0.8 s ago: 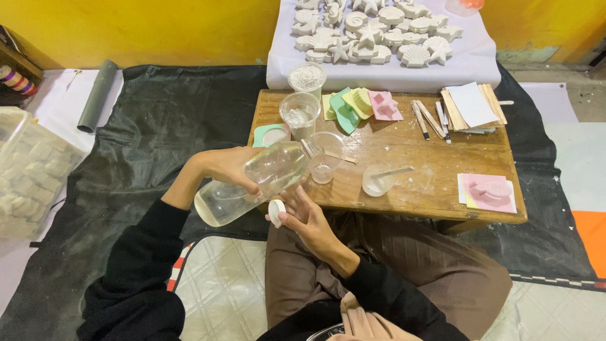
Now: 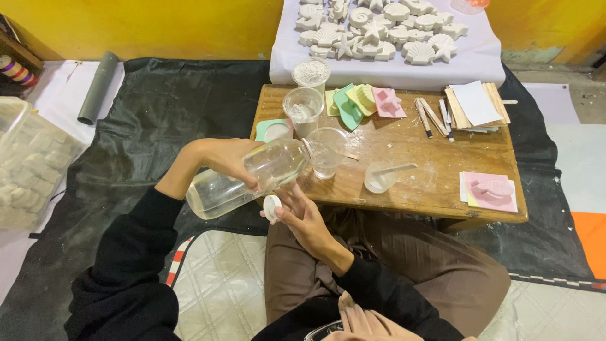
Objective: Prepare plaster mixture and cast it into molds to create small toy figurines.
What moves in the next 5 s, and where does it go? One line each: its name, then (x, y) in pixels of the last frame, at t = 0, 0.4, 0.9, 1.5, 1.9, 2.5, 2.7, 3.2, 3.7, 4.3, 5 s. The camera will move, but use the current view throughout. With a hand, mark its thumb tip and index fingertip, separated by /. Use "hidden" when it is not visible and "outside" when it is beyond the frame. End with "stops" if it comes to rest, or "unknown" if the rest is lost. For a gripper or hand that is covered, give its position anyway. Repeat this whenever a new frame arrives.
clear plastic water bottle: (250, 177) (250, 178) (252, 177) (267, 170) (278, 172) (274, 171) (264, 138) (250, 62) (265, 73) stops
white bottle cap: (272, 208) (272, 208) (272, 208) (283, 201) (314, 139) (278, 77) (267, 58) (243, 16) (253, 32) stops
clear plastic water cup: (326, 152) (326, 152) (326, 152) (326, 152) (326, 152) (326, 152) (326, 152) (326, 152) (326, 152) (336, 162) (363, 172)
left hand: (263, 192)/(268, 163) (261, 192)/(266, 162) (261, 194)/(266, 162) (273, 191)/(285, 147) (278, 200)/(287, 158) (272, 202)/(284, 157) (265, 162)/(262, 98) (272, 76)/(237, 46) (286, 84)/(249, 47) (333, 175)/(298, 140) (369, 196)/(347, 148)
right hand: (273, 207)/(280, 167) (273, 207)/(280, 168) (273, 207)/(280, 169) (281, 204)/(299, 162) (308, 153)/(305, 122) (275, 151)/(279, 134) (245, 102)/(277, 96) outside/(276, 16) (376, 189)/(374, 178) (319, 184)/(348, 157) (343, 211)/(370, 174)

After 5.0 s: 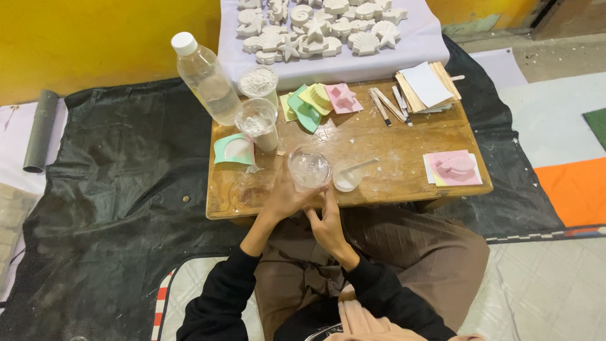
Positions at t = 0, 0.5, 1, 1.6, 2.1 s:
clear plastic water cup: (309, 170) (327, 173) (326, 174) (313, 176) (225, 174)
left hand: (326, 191)/(298, 148) (335, 195)/(319, 147) (334, 195)/(320, 146) (326, 190)/(306, 148) (253, 176)/(208, 158)
right hand: (307, 209)/(325, 169) (306, 210)/(330, 176) (307, 210)/(329, 177) (305, 208)/(329, 173) (362, 170)/(395, 150)

